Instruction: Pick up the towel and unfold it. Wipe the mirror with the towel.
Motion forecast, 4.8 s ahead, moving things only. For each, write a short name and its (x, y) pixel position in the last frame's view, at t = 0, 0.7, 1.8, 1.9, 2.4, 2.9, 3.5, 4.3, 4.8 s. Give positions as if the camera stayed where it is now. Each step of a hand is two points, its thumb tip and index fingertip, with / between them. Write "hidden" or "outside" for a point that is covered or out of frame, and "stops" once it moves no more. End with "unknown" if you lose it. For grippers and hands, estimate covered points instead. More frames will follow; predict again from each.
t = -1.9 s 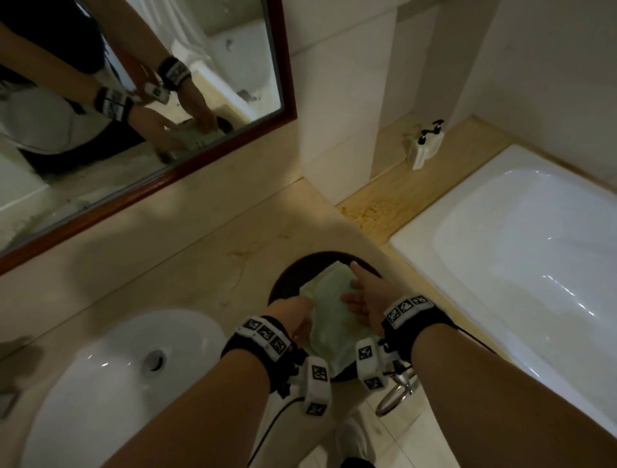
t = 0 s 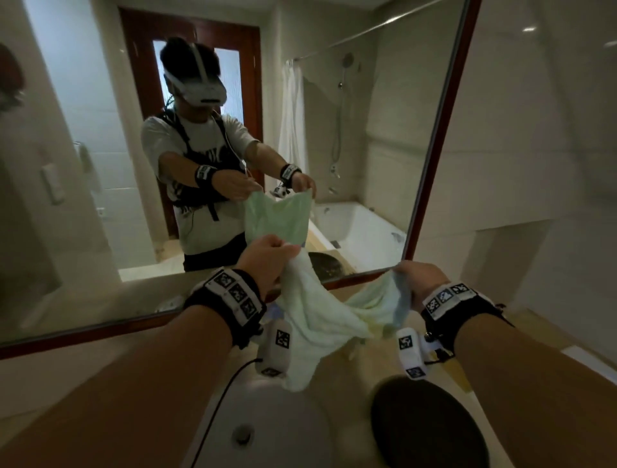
light green towel with blue stripe: (328, 317) (349, 298) (345, 267) (346, 266) (419, 266) (518, 215) (487, 167) (490, 90) (499, 51)
left hand: (301, 245)/(287, 254) (362, 198)/(337, 199) (328, 183)/(334, 222) (339, 177)/(360, 222) (395, 184)/(406, 177) (461, 115)/(468, 98) (427, 81)/(415, 78) outside outside
right hand: (393, 272)/(394, 280) (345, 277)/(327, 265) (357, 173)/(356, 175) (361, 188)/(360, 185) (450, 196)/(445, 201) (470, 193)/(457, 200) (494, 94)/(501, 116) outside outside

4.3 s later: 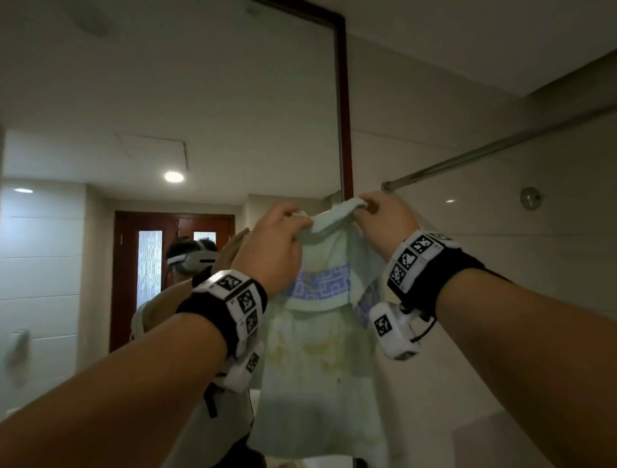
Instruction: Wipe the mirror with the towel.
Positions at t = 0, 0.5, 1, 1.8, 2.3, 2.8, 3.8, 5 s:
light green towel with blue stripe: (320, 338) (335, 286) (322, 229) (331, 223) (329, 219) (324, 217) (333, 260) (337, 258)
left hand: (294, 238)/(310, 220) (294, 223)/(304, 183) (295, 160)/(297, 127) (336, 160)/(328, 129) (331, 159)/(328, 126) (332, 158)/(327, 132) (335, 206)/(333, 179) (335, 202)/(336, 174)
right hand: (356, 210)/(352, 204) (331, 210)/(347, 155) (336, 167)/(339, 118) (332, 160)/(330, 130) (334, 156)/(335, 127) (335, 153)/(336, 134) (332, 216)/(332, 187) (337, 205)/(340, 177)

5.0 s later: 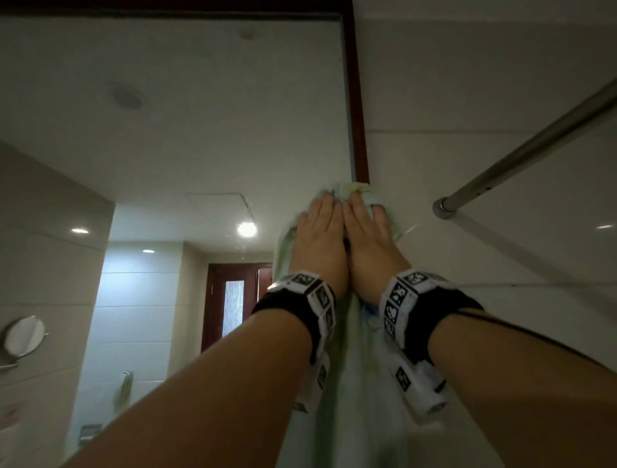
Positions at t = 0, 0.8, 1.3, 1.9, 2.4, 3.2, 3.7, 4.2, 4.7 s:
light green towel with blue stripe: (349, 333) (360, 392) (344, 306) (357, 395) outside outside outside outside outside
left hand: (343, 237)/(340, 194) (353, 299)/(346, 253) (339, 195)/(333, 151) (345, 282)/(340, 236) (357, 406)/(345, 350) (351, 416)/(346, 361) unknown
right hand: (345, 241)/(342, 197) (352, 308)/(348, 255) (340, 192)/(340, 154) (353, 283)/(348, 240) (359, 407)/(356, 353) (360, 418)/(353, 366) unknown

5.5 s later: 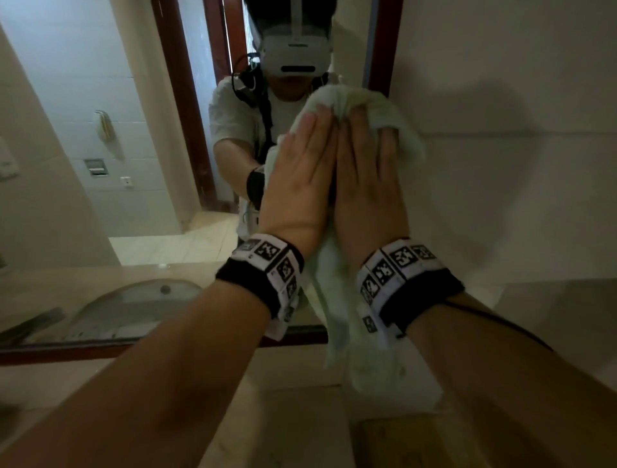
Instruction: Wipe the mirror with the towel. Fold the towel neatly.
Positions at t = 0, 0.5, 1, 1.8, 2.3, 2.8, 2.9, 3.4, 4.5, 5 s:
light green towel with blue stripe: (332, 246) (326, 295) (323, 320) (322, 371) (317, 319) (318, 297) (319, 307) (315, 353) (313, 269) (318, 352)
left hand: (332, 159)/(321, 124) (317, 267)/(326, 237) (318, 303)/(325, 279) (300, 386)/(319, 356) (269, 229)/(267, 212) (312, 273)/(314, 248) (312, 279)/(316, 257) (312, 347)/(316, 338) (316, 209)/(320, 175) (308, 336)/(316, 313)
right hand: (339, 168)/(346, 122) (339, 268)/(339, 236) (330, 306)/(335, 279) (327, 377)/(326, 364) (344, 242)/(327, 225) (328, 273)/(329, 246) (328, 281)/(330, 259) (321, 349)/(320, 325) (323, 212)/(321, 179) (319, 341)/(319, 319)

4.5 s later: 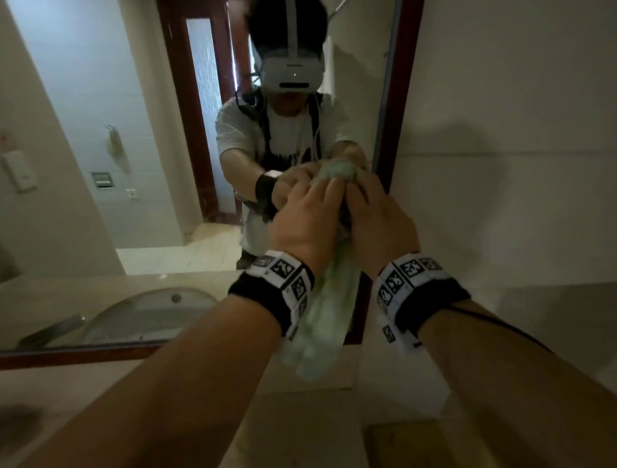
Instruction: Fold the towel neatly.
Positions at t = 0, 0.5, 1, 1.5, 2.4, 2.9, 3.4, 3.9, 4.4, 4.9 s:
light green towel with blue stripe: (335, 270) (335, 351) (325, 386) (251, 465) (250, 417) (295, 401) (308, 340) (279, 334) (128, 351) (20, 365)
left hand: (339, 216)/(341, 187) (325, 335)/(331, 315) (298, 359)/(299, 360) (261, 464)/(226, 404) (255, 414)/(236, 353) (294, 365)/(290, 374) (301, 337)/(301, 339) (265, 332)/(267, 330) (94, 344)/(107, 350) (15, 351)/(0, 337)
right hand: (344, 220)/(342, 190) (335, 340)/(334, 320) (347, 351)/(342, 350) (277, 376)/(271, 388) (295, 381)/(267, 372) (334, 376)/(320, 365) (314, 345)/(322, 330) (296, 315)/(293, 316) (120, 341)/(133, 341) (19, 355)/(12, 351)

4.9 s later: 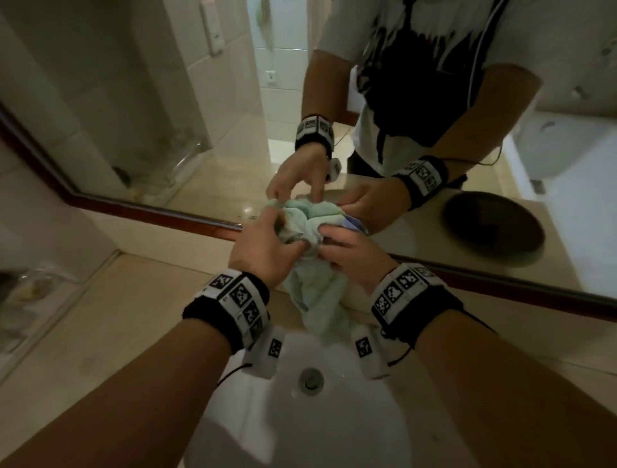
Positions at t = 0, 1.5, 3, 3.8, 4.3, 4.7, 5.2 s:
light green towel with blue stripe: (312, 256) outside (197, 225) (498, 291) outside outside (606, 282)
left hand: (309, 240)/(288, 220) outside (198, 236)/(184, 210) (492, 283)/(467, 274) outside outside (591, 302)/(542, 266)
right hand: (313, 245)/(303, 239) outside (188, 207)/(184, 204) (537, 286)/(524, 275) outside outside outside

